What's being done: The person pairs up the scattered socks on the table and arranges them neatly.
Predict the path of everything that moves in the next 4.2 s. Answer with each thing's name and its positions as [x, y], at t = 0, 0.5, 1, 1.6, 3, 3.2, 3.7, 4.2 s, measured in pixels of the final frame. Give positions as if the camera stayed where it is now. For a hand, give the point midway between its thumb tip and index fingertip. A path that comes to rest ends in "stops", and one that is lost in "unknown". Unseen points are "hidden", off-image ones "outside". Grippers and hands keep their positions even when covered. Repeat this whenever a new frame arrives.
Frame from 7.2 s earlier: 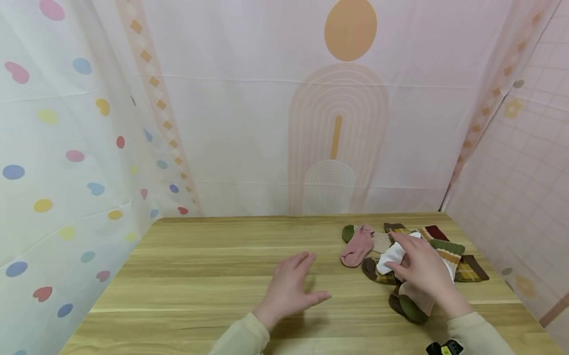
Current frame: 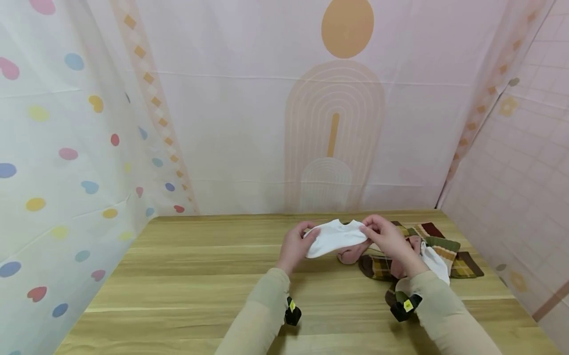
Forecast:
white ankle sock: [336, 238] [317, 242] [307, 253] [303, 258] [310, 259] stops
left hand: [306, 229] [288, 232] [278, 242] [273, 248] [276, 239] [280, 239] [293, 243] [307, 255]
right hand: [347, 228] [329, 237] [319, 247] [315, 252] [333, 241] [338, 240] [344, 240] [352, 245]

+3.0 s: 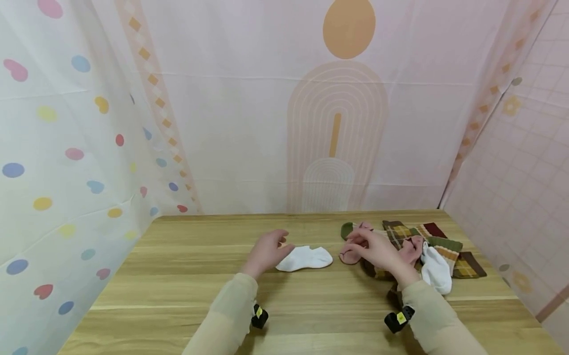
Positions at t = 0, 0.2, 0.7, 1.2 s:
left hand: [278, 239] [283, 239] [295, 242] [309, 254]
right hand: [335, 241] [339, 240] [346, 240] [353, 245]

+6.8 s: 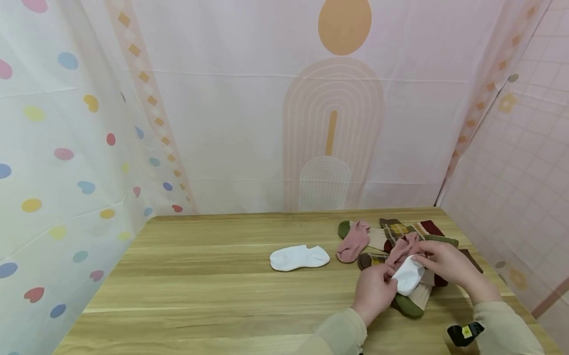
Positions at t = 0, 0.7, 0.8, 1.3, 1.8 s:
white ankle sock: [408, 275] [404, 271] [405, 271] [400, 270] [396, 265]
left hand: [380, 277] [373, 272] [373, 272] [367, 271] [359, 262]

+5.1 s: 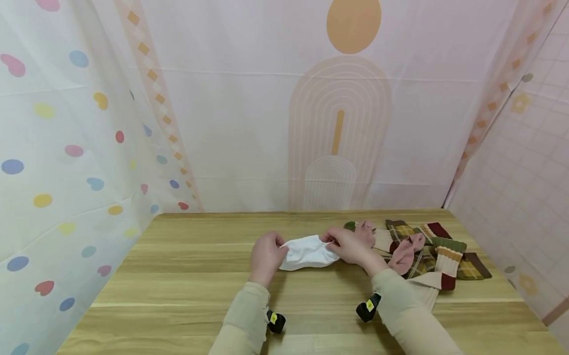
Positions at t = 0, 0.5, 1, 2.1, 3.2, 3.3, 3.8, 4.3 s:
white ankle sock: hidden hidden hidden hidden [302, 259] [302, 259] [304, 247] [304, 234]
white ankle sock: [308, 252] [306, 254] [304, 256] [308, 256] [302, 256] [302, 256] [304, 244] [304, 231]
left hand: [271, 247] [267, 250] [264, 250] [286, 259] [283, 283] [283, 284] [285, 269] [285, 255]
right hand: [311, 242] [309, 245] [310, 246] [310, 250] [308, 270] [308, 270] [308, 259] [306, 245]

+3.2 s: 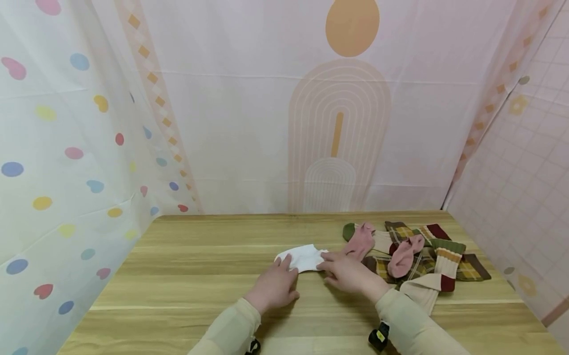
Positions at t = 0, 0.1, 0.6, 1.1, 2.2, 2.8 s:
white ankle sock: [301, 260] [301, 260] [304, 248] [304, 236] [308, 231] [308, 231]
white ankle sock: [301, 257] [301, 257] [304, 245] [304, 233] [308, 229] [308, 229]
left hand: [282, 284] [282, 285] [285, 271] [285, 257] [289, 239] [305, 244]
right hand: [308, 272] [308, 272] [308, 261] [306, 247] [317, 230] [327, 232]

